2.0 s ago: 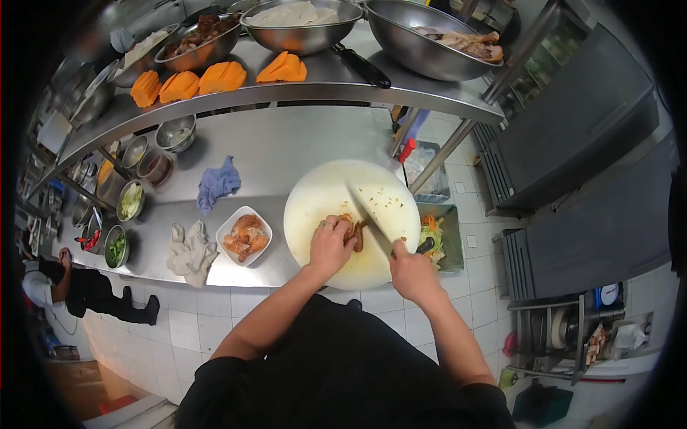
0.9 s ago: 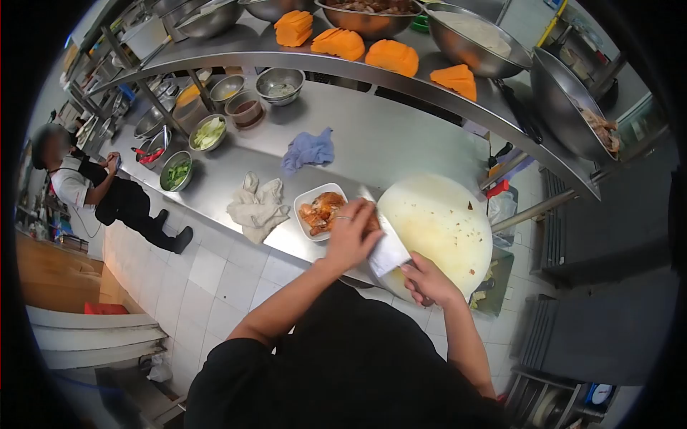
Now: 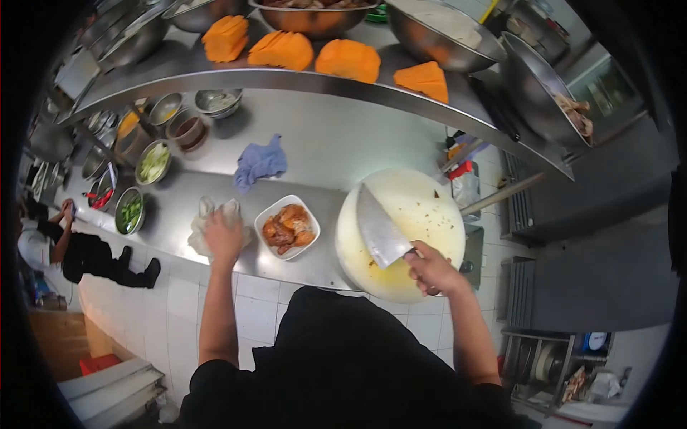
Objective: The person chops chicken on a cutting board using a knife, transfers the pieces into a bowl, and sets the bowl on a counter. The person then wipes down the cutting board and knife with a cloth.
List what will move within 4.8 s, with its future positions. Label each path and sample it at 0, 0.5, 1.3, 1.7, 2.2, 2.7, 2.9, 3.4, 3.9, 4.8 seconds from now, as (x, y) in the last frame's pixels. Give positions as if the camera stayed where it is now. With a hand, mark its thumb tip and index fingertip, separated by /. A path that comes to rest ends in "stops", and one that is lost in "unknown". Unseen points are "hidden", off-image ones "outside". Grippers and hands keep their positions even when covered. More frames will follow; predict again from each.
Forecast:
cleaver with wooden handle: (382, 231) (395, 261) (462, 255) (424, 222) (408, 230) (408, 230) (408, 230) (408, 230) hidden hidden
white square bowl of chicken: (287, 227) (287, 227) (287, 227) (287, 227) (287, 227) (288, 229) (287, 233) (158, 263) (85, 264) (59, 238)
left hand: (237, 216)/(220, 202) (239, 237)/(213, 221) (229, 233)/(209, 222) (228, 238)/(219, 221) (225, 308)/(202, 299) (269, 409)/(271, 414) (240, 392)/(240, 394) (154, 376)/(158, 378) (145, 372)/(149, 378) (96, 309)/(100, 314)
right hand: (407, 254)/(405, 251) (428, 288)/(425, 276) (477, 281)/(476, 269) (426, 264)/(427, 241) (289, 281)/(290, 284) (287, 245)/(283, 250) (290, 248)/(286, 257) (171, 279)/(170, 285) (92, 264)/(94, 270) (61, 237)/(63, 239)

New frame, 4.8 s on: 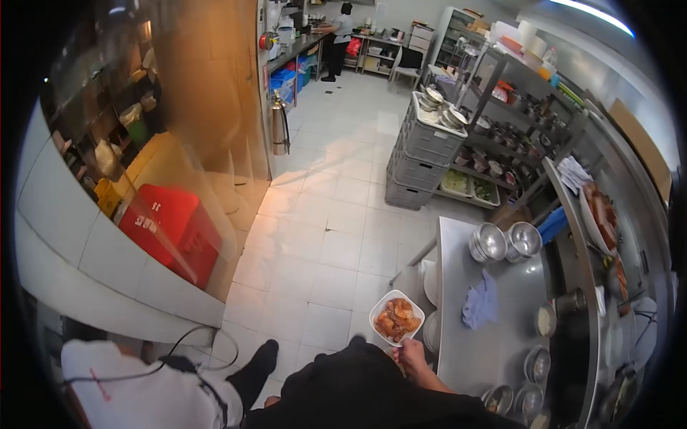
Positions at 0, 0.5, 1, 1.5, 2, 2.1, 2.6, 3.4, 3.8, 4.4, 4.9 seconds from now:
white square bowl of chicken: (397, 317) (383, 185) (375, 119) (372, 102) (355, 69) (350, 63) (326, 46) (307, 33) (305, 31) (307, 25) hidden
left hand: (289, 396)/(283, 399) (292, 258)/(289, 264) (300, 207)/(294, 214) (317, 106)/(312, 109) (306, 112)/(300, 117) (306, 111)/(300, 116) (300, 89)/(296, 94) (297, 75)/(296, 79) (297, 66)/(294, 69) (314, 73)/(312, 75) (345, 89)/(347, 92)
right hand: (402, 338)/(396, 339) (389, 210)/(385, 213) (382, 142)/(379, 145) (377, 123)/(374, 126) (361, 86)/(360, 88) (357, 79)/(355, 81) (332, 60)/(330, 62) (309, 44)/(308, 46) (305, 40)/(303, 42) (309, 55)/(305, 55) (319, 75)/(318, 77)

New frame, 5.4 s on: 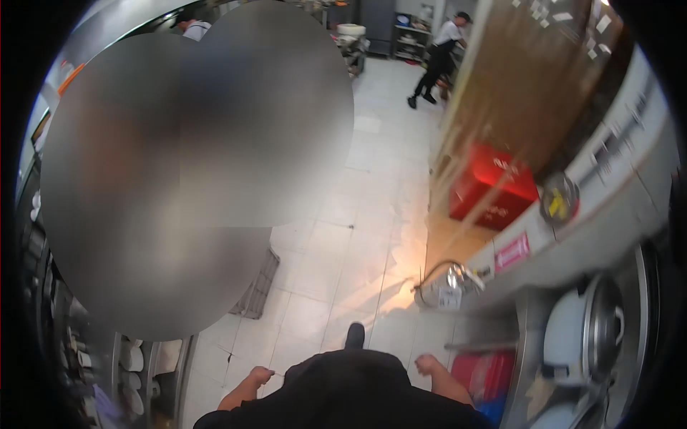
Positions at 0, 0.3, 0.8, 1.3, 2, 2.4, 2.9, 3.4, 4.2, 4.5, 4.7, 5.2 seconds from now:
blue cloth: hidden hidden (293, 72) (293, 72) (293, 72) (317, 66) (267, 85) (284, 69) (325, 60) (312, 58) (304, 64) (332, 55)
left hand: (276, 369)/(271, 372) (270, 327)/(268, 330) (273, 235)/(268, 245) (310, 145)/(305, 150) (311, 70)/(298, 68) (320, 66)/(318, 63) (271, 75)/(261, 78) (285, 63)/(282, 62) (330, 56)/(330, 54) (314, 53)/(310, 53) (316, 60)/(307, 58) (337, 56)/(336, 51)
right hand: (415, 369)/(416, 365) (377, 231)/(378, 228) (381, 216)/(381, 221) (384, 195)/(386, 199) (387, 107)/(388, 110) (389, 109)/(391, 111) (369, 79)/(369, 82) (366, 76)/(366, 79) (355, 78)/(356, 79) (353, 70)/(353, 72) (363, 77)/(364, 80) (372, 77)/(373, 79)

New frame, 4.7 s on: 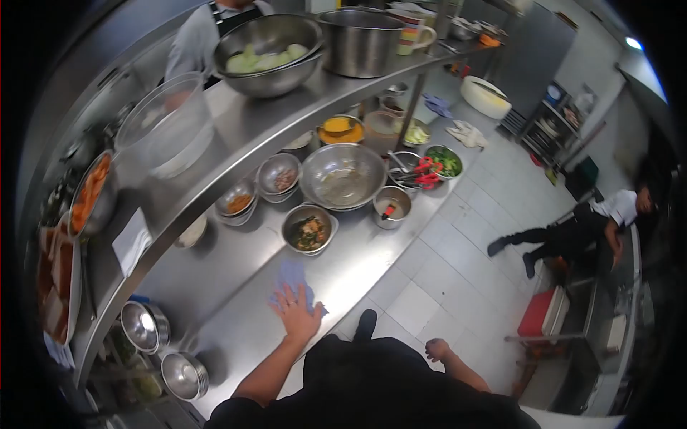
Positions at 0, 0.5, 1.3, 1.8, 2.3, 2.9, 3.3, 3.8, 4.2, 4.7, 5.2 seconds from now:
blue cloth: (292, 283) (397, 245) (493, 151) (487, 132) (469, 125) (422, 100) (418, 84) (452, 82) (469, 112) (502, 113) (484, 98)
left hand: (318, 301)/(298, 281) (401, 268)/(410, 248) (501, 144)/(490, 142) (489, 140)/(486, 130) (484, 131)/(475, 121) (431, 86)/(417, 85) (428, 74)/(417, 71) (460, 89)/(460, 83) (485, 117)/(482, 109) (503, 96)/(500, 99) (497, 98)/(490, 92)
right hand: (424, 344)/(423, 345) (446, 337)/(444, 341) (502, 271)/(498, 273) (520, 246)/(517, 249) (527, 210)/(525, 212) (525, 174)/(524, 177) (531, 175)/(529, 179) (522, 154)/(521, 158) (520, 140)/(518, 142) (506, 92)/(503, 87) (513, 89)/(507, 84)

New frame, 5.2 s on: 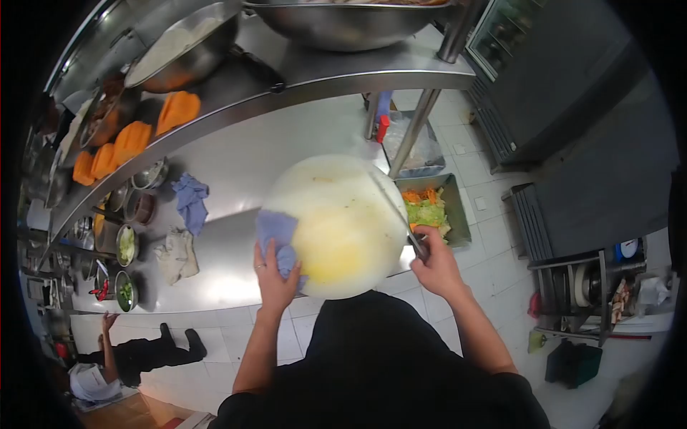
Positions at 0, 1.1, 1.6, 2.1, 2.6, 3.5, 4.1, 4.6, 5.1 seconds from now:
cleaver with wooden handle: (395, 210) (492, 277) (478, 252) (486, 270) (481, 260) (474, 250) (474, 262) (480, 275) (480, 254)
blue cloth: (278, 240) (282, 248) (307, 172) (395, 187) (353, 188) (352, 184) (410, 196) (320, 165) (289, 190)
left hand: (297, 262)/(274, 239) (306, 247)/(286, 254) (317, 168)/(296, 166) (390, 168)/(384, 172) (366, 198)/(361, 196) (351, 194)/(339, 172) (392, 201)/(380, 182) (341, 174)/(335, 175) (303, 208)/(290, 198)
right hand: (412, 261)/(415, 231) (502, 286)/(502, 290) (490, 265)/(489, 270) (493, 285)/(495, 291) (491, 275)/(492, 280) (485, 266)/(487, 272) (484, 274)/(486, 279) (486, 288)/(488, 293) (489, 273)/(493, 277)

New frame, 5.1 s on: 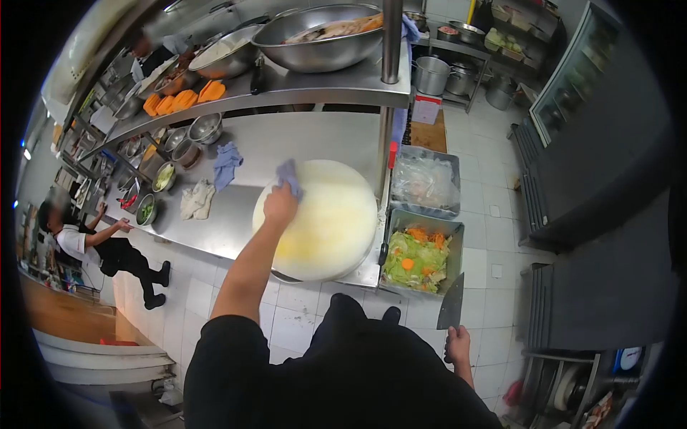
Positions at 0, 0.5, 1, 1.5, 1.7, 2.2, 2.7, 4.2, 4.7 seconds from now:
cleaver with wooden handle: (452, 306) (439, 257) (411, 262) (324, 212) (282, 218) (265, 223) (263, 186) (392, 205) (385, 177)
blue cloth: (288, 177) (419, 245) (401, 230) (322, 266) (294, 252) (242, 240) (259, 197) hidden (302, 374)
left hand: (293, 194)/(287, 183) (422, 251)/(410, 234) (406, 210)/(387, 174) (291, 217)/(330, 209) (244, 227)/(285, 212) (203, 226)/(237, 207) (266, 200)/(247, 181) (286, 368)/(278, 373) (300, 371)/(294, 371)
right hand: (450, 326)/(452, 331) (434, 285)/(435, 287) (410, 291)/(410, 284) (348, 257)/(349, 259) (307, 252)/(315, 259) (288, 251)/(302, 252) (280, 236)/(286, 235) (398, 215)/(399, 216) (380, 160)/(378, 165)

